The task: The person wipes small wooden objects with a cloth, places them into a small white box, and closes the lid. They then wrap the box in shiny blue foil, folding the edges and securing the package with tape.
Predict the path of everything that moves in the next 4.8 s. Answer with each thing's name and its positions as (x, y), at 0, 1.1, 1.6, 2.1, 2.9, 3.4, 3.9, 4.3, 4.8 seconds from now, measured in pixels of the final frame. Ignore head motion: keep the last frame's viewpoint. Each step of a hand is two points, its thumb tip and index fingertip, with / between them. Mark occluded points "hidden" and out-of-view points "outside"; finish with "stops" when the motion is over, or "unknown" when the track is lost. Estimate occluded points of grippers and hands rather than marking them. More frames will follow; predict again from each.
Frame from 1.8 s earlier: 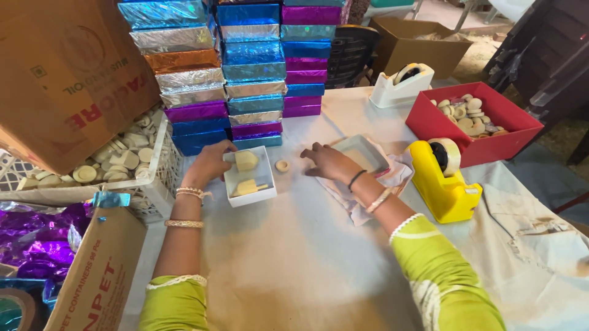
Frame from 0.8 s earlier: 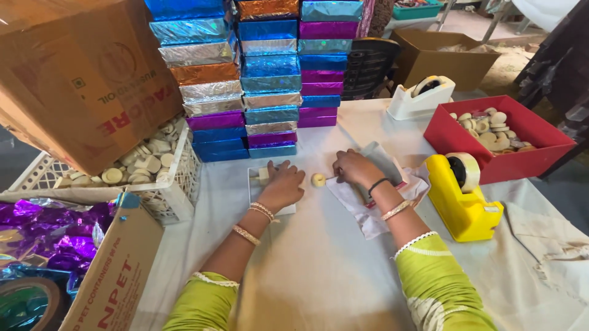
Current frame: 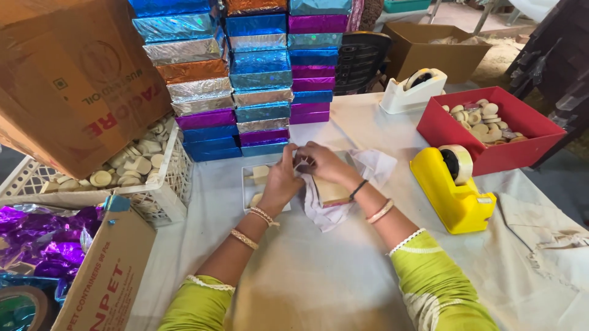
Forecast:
floral printed box lid: (333, 182) (363, 181) (391, 178) (391, 178) hidden hidden hidden hidden hidden
stained white cloth: (341, 191) (355, 153) (322, 182) (324, 194) (395, 176) stops
small round wooden piece: hidden (276, 156) hidden hidden (285, 170) (290, 164) (285, 162) (282, 165) (270, 182)
small round wooden piece: (312, 177) (312, 177) hidden hidden (314, 176) (300, 163) (296, 161) hidden hidden
left hand: (301, 175)/(297, 149) (281, 163)/(280, 149) (302, 197)/(306, 184) (300, 197)/(302, 190) (291, 177)/(291, 158) (299, 175)/(292, 147) (298, 167)/(289, 153) (295, 171)/(287, 157) (278, 191)/(281, 174)
right hand: (302, 167)/(300, 158) (370, 129)/(370, 127) (325, 149)/(317, 143) (315, 173)/(313, 164) (316, 177)/(312, 166) (297, 169)/(296, 157) (299, 156)/(292, 153) (293, 163)/(289, 157) (290, 166)/(286, 160)

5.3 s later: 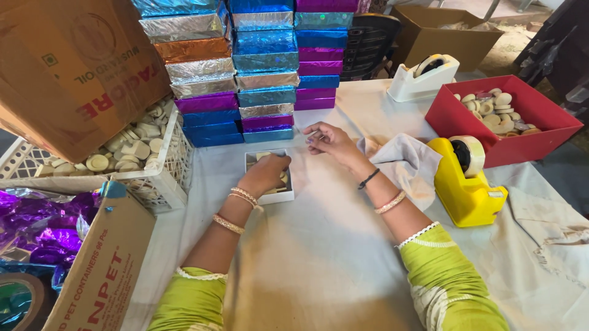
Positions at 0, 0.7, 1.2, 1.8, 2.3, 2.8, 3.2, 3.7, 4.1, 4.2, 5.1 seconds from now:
small white box base: (270, 177) (270, 177) (269, 179) (293, 172) (305, 174) (320, 184) (323, 183) (322, 174) stops
floral printed box lid: hidden hidden (387, 175) (371, 163) (326, 163) (319, 156) (318, 158) (316, 152) stops
stained white cloth: (405, 167) (389, 180) (338, 232) stops
left hand: (283, 184)/(283, 170) (277, 167)/(273, 156) (249, 164)/(246, 152) (272, 158)/(270, 144) (295, 158)/(291, 152) (302, 156)/(292, 149) (304, 164)/(293, 153) (302, 183)/(307, 165) (299, 182)/(307, 165) (296, 178)/(302, 167) (300, 179)/(305, 157)
right hand: (310, 140)/(305, 133) (377, 154)/(374, 146) (364, 152)/(375, 144) (351, 145)/(359, 137) (315, 141)/(324, 132) (318, 145)/(328, 131) (320, 145)/(324, 137) (322, 142)/(325, 135) (322, 145)/(323, 136) (321, 145)/(323, 137) (318, 149)/(319, 138)

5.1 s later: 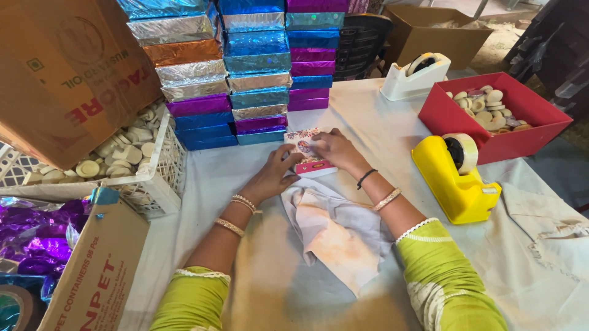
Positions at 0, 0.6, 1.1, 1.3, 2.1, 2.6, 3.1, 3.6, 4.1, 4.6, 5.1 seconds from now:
stained white cloth: (335, 232) (335, 232) (335, 232) (335, 232) (335, 232) (333, 239) (375, 136) (344, 174) (321, 181) (311, 194) (325, 193)
left hand: (296, 180)/(301, 158) (298, 179)/(303, 156) (297, 179)/(302, 153) (297, 181)/(302, 157) (297, 165)/(291, 155) (299, 169)/(293, 155) (302, 168)/(298, 155) (343, 183)/(334, 153) (313, 161)/(316, 139) (305, 163)/(326, 154) (310, 171)/(314, 152)
right hand: (314, 149)/(315, 138) (312, 175)/(313, 142) (314, 173)/(315, 151) (316, 176)/(316, 156) (319, 153)/(324, 134) (305, 225)/(293, 204) (402, 115)/(400, 104) (356, 137)/(364, 123) (336, 182)/(339, 167) (331, 170)/(333, 128) (342, 155)/(340, 146)

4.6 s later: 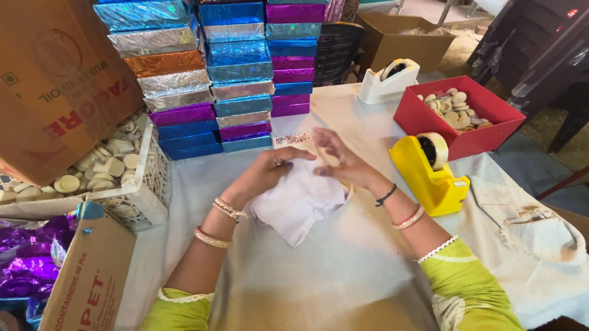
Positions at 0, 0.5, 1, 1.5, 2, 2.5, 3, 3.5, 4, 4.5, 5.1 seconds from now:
floral printed box lid: (294, 147) (294, 147) (294, 147) (294, 147) (294, 147) (296, 160) (296, 156) (296, 158) stops
stained white cloth: (296, 198) (309, 196) (308, 182) (315, 170) (316, 188) (376, 157) (383, 170) stops
left hand: (289, 168)/(308, 158) (293, 175)/(297, 156) (290, 166)/(298, 155) (299, 161)/(290, 135) (311, 175)/(315, 169) (298, 171)/(295, 159) (300, 178)/(298, 166) (316, 169)/(314, 163) (74, 149)/(56, 144) outside outside
right hand: (315, 173)/(315, 132) (324, 158)/(322, 149) (324, 149)/(330, 143) (332, 151)/(334, 124) (316, 181)/(307, 142) (386, 161)/(374, 147) (322, 163)/(319, 147) (301, 183)/(299, 162) (305, 184)/(300, 159) (306, 185)/(299, 160) (309, 191)/(303, 166)

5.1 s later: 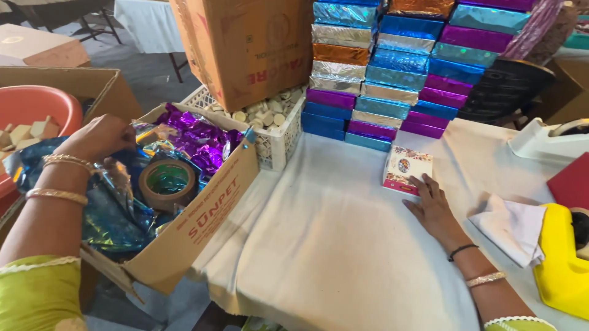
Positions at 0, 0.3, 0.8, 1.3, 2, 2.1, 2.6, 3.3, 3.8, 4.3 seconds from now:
shiny blue foil sheet with silver back: (124, 170) (128, 163) (130, 168) (134, 171) (150, 177) (155, 172) (140, 159) (108, 141) (41, 90) (90, 98)
brown tape roll: (168, 183) (168, 183) (168, 183) (168, 183) (168, 183) (186, 181) (189, 192) (186, 190) (189, 192) (186, 186)
left hand: (130, 146)/(132, 143) (129, 147)/(131, 144) (135, 145)/(135, 140) (142, 138)/(138, 131) (176, 133)/(174, 125) (176, 133)/(172, 124) (117, 110)/(111, 107) (36, 45)/(34, 49) outside (215, 28)/(221, 16)
right hand: (406, 203)/(412, 178) (406, 204)/(413, 178) (408, 204)/(414, 178) (405, 180)/(404, 170) (179, 145)/(178, 122) (177, 156)/(172, 132) (171, 186)/(177, 171) (173, 187)/(188, 185) (174, 186)/(187, 180) (222, 116)/(201, 99)

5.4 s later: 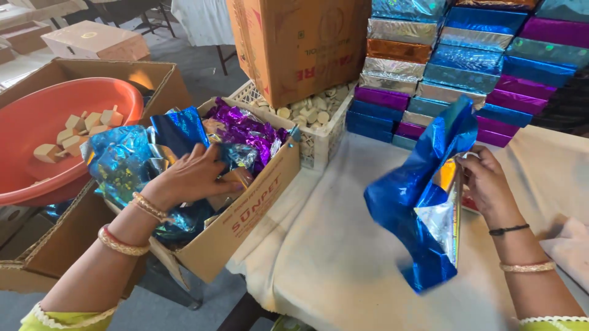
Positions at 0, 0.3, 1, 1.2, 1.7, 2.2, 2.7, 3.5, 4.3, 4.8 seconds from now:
shiny blue foil sheet with silver back: (425, 193) (423, 199) (428, 210) (434, 208) (445, 208) (452, 212) (440, 201) (410, 206) (434, 213) (435, 216)
brown tape roll: (230, 187) (215, 179) (189, 166) (181, 168) (220, 170) (220, 170) (220, 170) (220, 170) (220, 170) hidden
left hand: (232, 193)/(230, 182) (239, 191)/(247, 178) (178, 141)/(189, 140) (172, 158)/(184, 138) (412, 128)/(405, 121) (473, 174)/(475, 154) (471, 157)/(479, 153) (418, 136)/(423, 132) (441, 192)/(449, 177) (428, 196)/(431, 195)
right hand: (461, 158)/(460, 151) (465, 163)/(465, 154) (465, 172)/(466, 165) (465, 171)/(467, 163) (463, 171)/(466, 160) (489, 158)/(483, 154) (495, 157)/(479, 144) (477, 173)/(481, 146) (467, 197)/(463, 175) (465, 206)/(461, 176)

